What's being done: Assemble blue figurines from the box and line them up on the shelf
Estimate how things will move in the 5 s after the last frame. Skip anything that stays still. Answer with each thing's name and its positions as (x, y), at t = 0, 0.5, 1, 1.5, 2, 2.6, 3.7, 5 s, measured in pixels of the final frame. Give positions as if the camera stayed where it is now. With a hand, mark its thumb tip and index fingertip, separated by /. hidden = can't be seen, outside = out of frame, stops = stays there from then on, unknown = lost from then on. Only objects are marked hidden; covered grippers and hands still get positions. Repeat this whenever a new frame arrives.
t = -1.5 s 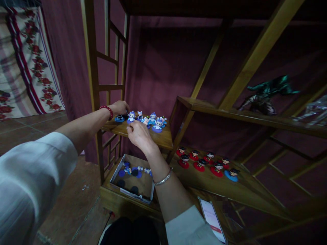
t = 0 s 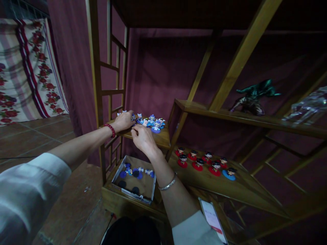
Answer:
left hand: (134, 121)/(133, 115) (132, 122)/(132, 115) (128, 121)/(129, 114) (125, 125)/(130, 124) (127, 124)/(130, 125) (125, 122)/(130, 121) (125, 124)/(130, 123) (125, 123)/(130, 123)
right hand: (134, 130)/(131, 132) (134, 130)/(131, 133) (141, 115)/(138, 113) (141, 113)/(140, 110) (139, 118)/(138, 114) (139, 119)/(138, 115) (136, 116)/(133, 114) (137, 116)/(133, 114)

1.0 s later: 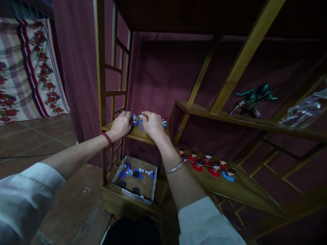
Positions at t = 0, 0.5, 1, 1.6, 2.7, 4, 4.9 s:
left hand: (131, 121)/(132, 115) (128, 125)/(132, 125) (130, 125)/(133, 125) (127, 123)/(132, 122) (128, 124)/(132, 124) stops

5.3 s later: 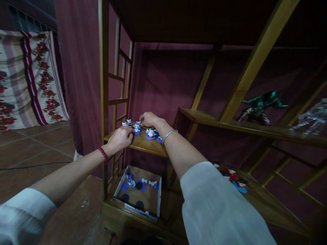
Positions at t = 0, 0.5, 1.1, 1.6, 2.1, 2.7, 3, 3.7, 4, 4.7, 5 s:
purple-hatted figurine in light blue outfit: (157, 129) (157, 129) (157, 129) (157, 129) (157, 129) (157, 129) (157, 129) (157, 129) (157, 129) (155, 127) (149, 127)
right hand: (142, 126)/(139, 122) (141, 127)/(139, 124) (136, 123)/(135, 117) (131, 124)/(128, 119) (131, 126)/(129, 123) (131, 125)/(130, 121) (131, 125)/(129, 122) (147, 121)/(144, 117) (153, 128)/(150, 122) (155, 130)/(152, 127) (152, 128)/(148, 124)

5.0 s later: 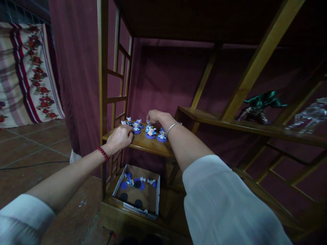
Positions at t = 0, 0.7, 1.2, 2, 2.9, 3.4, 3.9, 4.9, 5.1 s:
light blue and white figurine: hidden hidden hidden (166, 130) (166, 129) (159, 130) (157, 129) (159, 128) (159, 128)
right hand: (152, 126)/(148, 123) (150, 127)/(147, 124) (152, 126)/(148, 121) (159, 132)/(159, 125) (163, 134)/(163, 129) (162, 131)/(159, 126) (159, 132)/(158, 126) (161, 127)/(160, 120) (161, 125)/(160, 118)

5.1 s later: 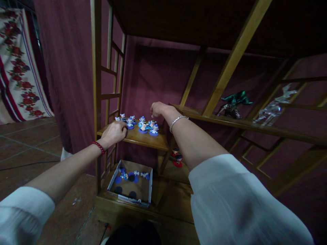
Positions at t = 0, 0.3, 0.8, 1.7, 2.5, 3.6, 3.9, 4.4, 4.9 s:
left hand: (124, 128)/(127, 129) (125, 129)/(128, 130) (132, 140)/(136, 135) unknown
right hand: (153, 120)/(152, 114) (150, 120)/(148, 115) (144, 130)/(140, 123) (143, 129)/(139, 123) (144, 125)/(140, 119) (158, 136)/(156, 130) (155, 140)/(153, 139) (152, 142)/(150, 140) (152, 141)/(150, 141)

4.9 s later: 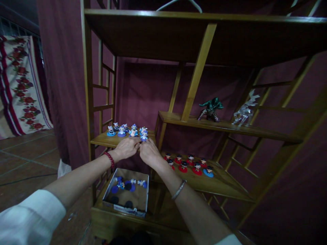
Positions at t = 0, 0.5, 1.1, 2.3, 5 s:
left hand: (138, 144)/(143, 143) (137, 144)/(142, 143) (138, 144)/(142, 144) (129, 157)/(137, 150) (123, 190)/(124, 186)
right hand: (140, 146)/(139, 146) (140, 146)/(140, 146) (140, 145)/(140, 145) (135, 157)/(127, 149) (129, 202)/(126, 201)

